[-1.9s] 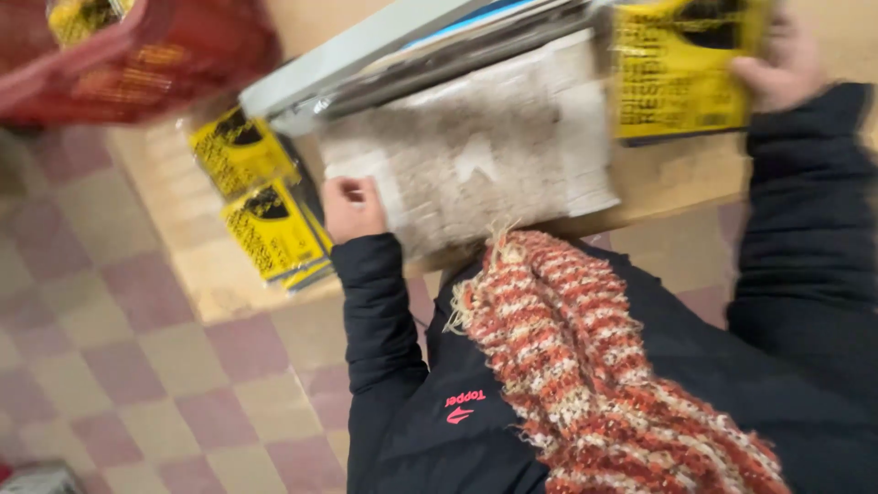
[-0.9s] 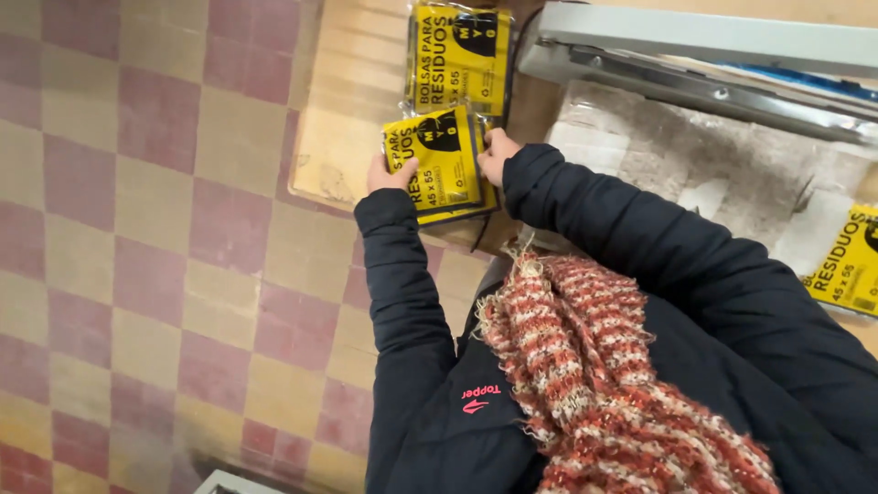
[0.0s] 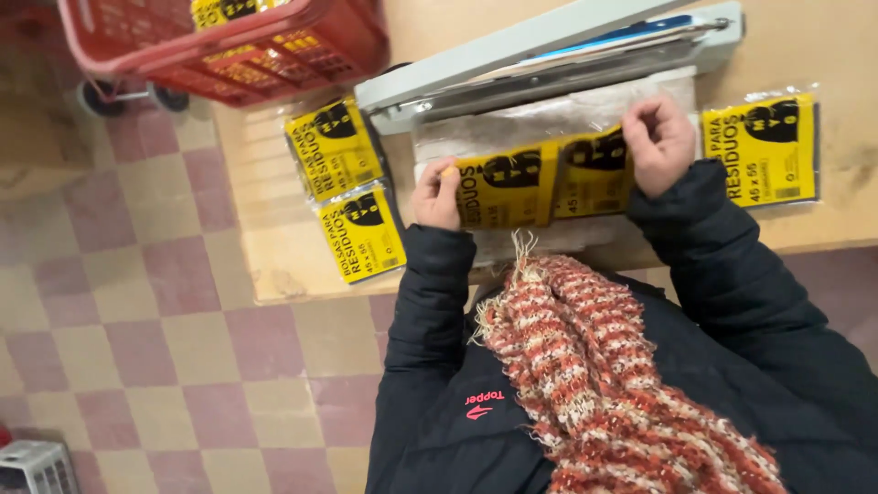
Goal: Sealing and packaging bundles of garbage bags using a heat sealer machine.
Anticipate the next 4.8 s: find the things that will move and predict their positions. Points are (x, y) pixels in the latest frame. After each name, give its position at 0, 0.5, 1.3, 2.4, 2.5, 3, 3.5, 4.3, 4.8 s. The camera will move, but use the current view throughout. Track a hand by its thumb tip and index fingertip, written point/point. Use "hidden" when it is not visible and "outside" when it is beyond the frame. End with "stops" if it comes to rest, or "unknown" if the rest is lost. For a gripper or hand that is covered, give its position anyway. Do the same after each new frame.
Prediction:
grey heat sealer with lever arm: (549, 62) (549, 62) (549, 62) (565, 57) (560, 68) (561, 63) (573, 71) (588, 63) (623, 45)
yellow garbage bag pack: (501, 188) (510, 145) (515, 122) (519, 119) (526, 131) (526, 131) (526, 131) (526, 131) (533, 127)
yellow garbage bag pack: (601, 172) (630, 116) (632, 108) (645, 110) stops
left hand: (452, 173)/(452, 163) (458, 107)/(449, 106) (457, 94)/(444, 105) (450, 103)/(439, 125) (436, 119)/(426, 143) (362, 194)/(374, 215) (385, 153)/(372, 163) (510, 145)/(476, 130) (510, 138)/(471, 117)
right hand: (626, 120)/(627, 122) (679, 37)/(679, 33) (701, 29)/(718, 28) (631, 8)/outside (625, 26)/(654, 3) (629, 28)/(658, 7) (638, 39)/(664, 17) (647, 41)/(670, 21) outside

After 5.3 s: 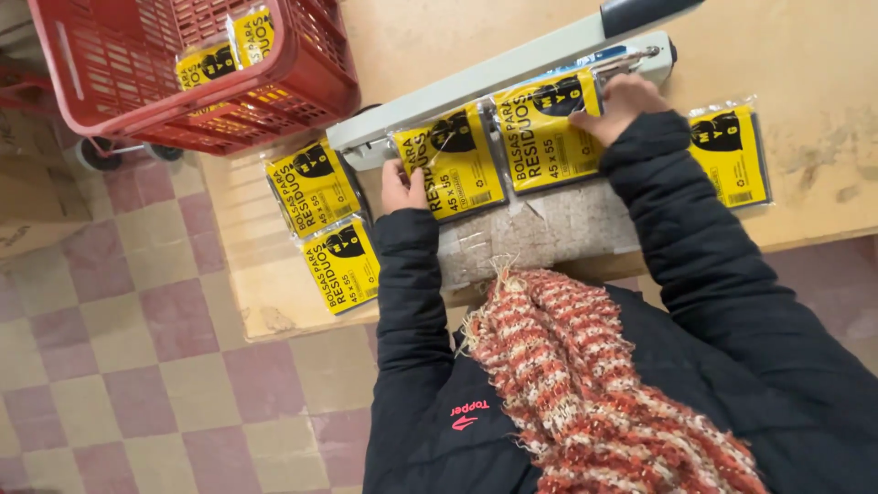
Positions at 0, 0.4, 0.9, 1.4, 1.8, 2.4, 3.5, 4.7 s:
yellow garbage bag pack: (450, 162) (449, 160) (583, 163) (676, 196) stops
yellow garbage bag pack: (551, 130) (511, 143) (586, 177) hidden hidden hidden hidden hidden
yellow garbage bag pack: (343, 266) (343, 266) (343, 266) (299, 287) (307, 304) (310, 327) (413, 230) (409, 203)
yellow garbage bag pack: hidden hidden hidden hidden hidden (403, 275) (520, 193) (512, 175)
left hand: (418, 172)/(407, 166) (416, 174)/(407, 162) (359, 212)/(341, 195) (315, 284)/(281, 290) (321, 281)/(309, 276) (309, 303)/(303, 294) (367, 192)/(366, 192) (357, 181)/(346, 189)
right hand: (573, 113)/(606, 102) (516, 143)/(524, 137) (612, 157)/(619, 132) (514, 216)/(515, 211) (358, 306)/(349, 289) (395, 253)/(390, 252) (539, 115)/(537, 118) (536, 112)/(549, 109)

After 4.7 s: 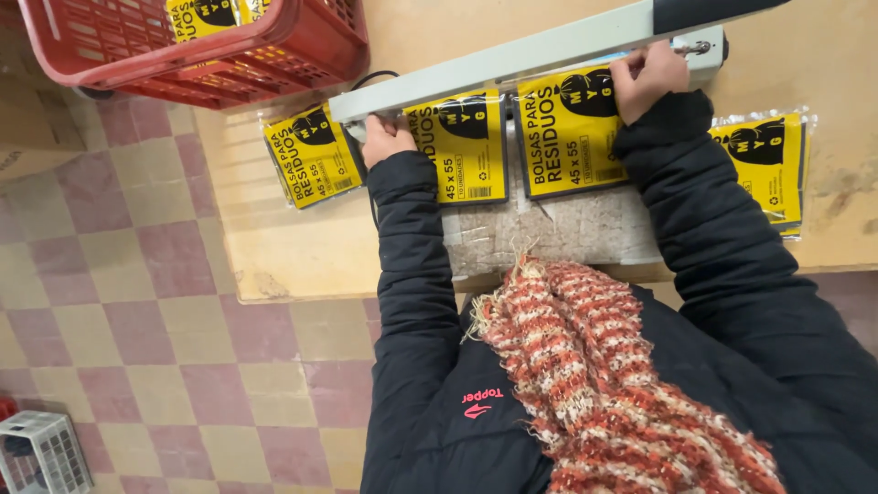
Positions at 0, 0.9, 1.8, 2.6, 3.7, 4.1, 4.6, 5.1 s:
grey heat sealer with lever arm: (528, 62) (528, 62) (562, 79) (561, 78) (569, 73) (589, 65) (420, 141) (420, 141)
yellow garbage bag pack: (457, 148) (457, 144) (500, 149) (500, 149) (500, 149) (500, 140) (478, 155) (494, 169)
yellow garbage bag pack: (573, 132) (574, 130) (623, 135) (623, 135) (623, 135) (623, 135) (598, 117) (549, 163)
left hand: (402, 117)/(389, 123) (516, 164)/(495, 109) (474, 174)/(451, 193) (414, 167)/(412, 190) (495, 143)/(445, 127) (485, 134)/(451, 124) (455, 156)/(443, 137) (453, 172)/(436, 151)
right hand: (620, 60)/(637, 58) (525, 161)/(523, 99) (620, 54)/(648, 24) (622, 55)/(649, 32) (625, 51)/(648, 34) (669, 12)/(671, 22) (621, 102)/(646, 85) (540, 187)/(567, 131)

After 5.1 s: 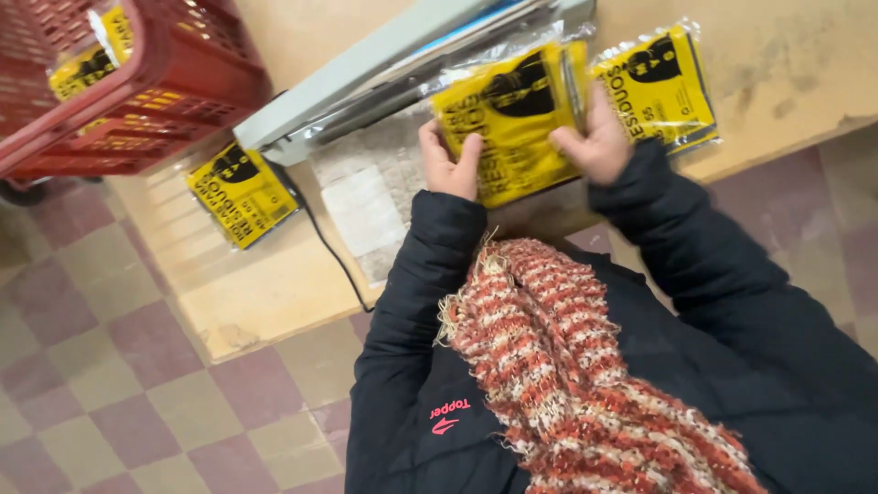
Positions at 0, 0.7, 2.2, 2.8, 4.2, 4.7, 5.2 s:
grey heat sealer with lever arm: (412, 71) (412, 71) (412, 71) (412, 71) (545, 36) (572, 42) (573, 39)
yellow garbage bag pack: (505, 126) (726, 132) outside stops
yellow garbage bag pack: (565, 103) (730, 147) hidden hidden hidden hidden hidden
yellow garbage bag pack: (243, 192) (295, 209) (498, 181) (479, 156) (498, 136) (544, 122) (544, 122)
yellow garbage bag pack: hidden hidden (593, 156) (600, 107) (642, 80) stops
left hand: (462, 140)/(441, 123) (305, 208)/(267, 225) (434, 149)/(428, 147) (414, 150)/(395, 162) (420, 139)/(407, 162) (398, 173)/(398, 202) (360, 165)/(313, 188)
right hand: (557, 133)/(575, 66) (759, 90)/(764, 76) (612, 82)/(607, 76) (654, 34)/(670, 34) (574, 8)/outside (582, 27)/(606, 1) (590, 27)/(609, 0)

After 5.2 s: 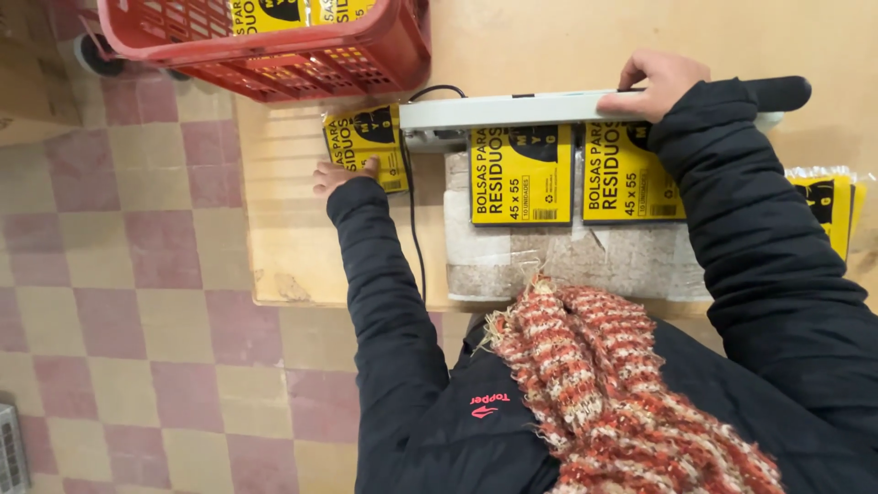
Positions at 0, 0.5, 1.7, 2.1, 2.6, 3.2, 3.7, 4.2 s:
grey heat sealer with lever arm: (583, 108) (586, 106) (605, 93) (639, 64) stops
yellow garbage bag pack: (521, 173) (521, 173) (521, 173) (521, 173) (521, 173) (549, 121) (680, 158) (712, 182)
yellow garbage bag pack: (631, 170) (631, 170) (631, 170) (631, 170) (656, 133) (773, 198) hidden hidden
stack of yellow garbage bag packs: (266, 14) (266, 14) (262, 42) (148, 142) (370, 197) (389, 152) (389, 152) (335, 160)
left hand: (373, 155)/(324, 161) (272, 98)/(258, 108) (262, 33)/outside (127, 166)/(102, 131) (358, 195)/(338, 180) (511, 128)/(491, 115) (555, 153)/(553, 134) (340, 174)/(301, 176)
right hand: (604, 103)/(628, 86) (610, 104)/(631, 88) (620, 112)/(628, 86) (663, 136)/(694, 134) (672, 131)/(678, 122) (566, 125)/(576, 107) (705, 150)/(713, 116) (708, 145)/(712, 133)

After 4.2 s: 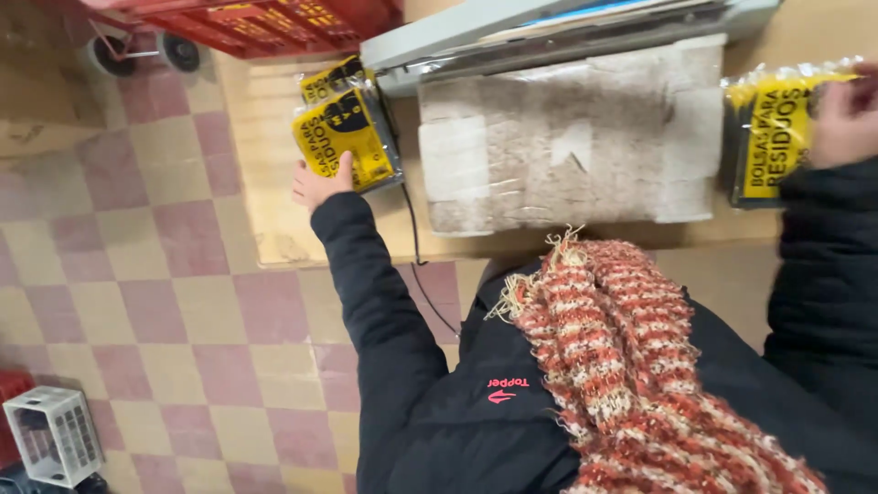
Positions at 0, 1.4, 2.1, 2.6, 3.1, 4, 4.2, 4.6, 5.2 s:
grey heat sealer with lever arm: (562, 30) (562, 30) (562, 30) (562, 30) (562, 30) (646, 0) outside outside outside
yellow garbage bag pack: (793, 137) outside stops
stack of yellow garbage bag packs: (343, 140) (401, 123) stops
yellow garbage bag pack: hidden (553, 168) (539, 95) (532, 95) (531, 96) (576, 85) stops
yellow garbage bag pack: hidden (635, 163) (680, 71) (678, 69) (735, 58) stops
left hand: (349, 156)/(306, 161) (500, 119)/(503, 115) (486, 58)/(468, 69) (482, 62)/(468, 76) (478, 62)/(468, 71) (505, 102)/(489, 118) (504, 106)/(486, 132) (456, 116)/(489, 150) (502, 90)/(516, 138)
right hand: (797, 92)/(803, 77) (662, 123)/(658, 118) outside outside outside outside outside outside outside

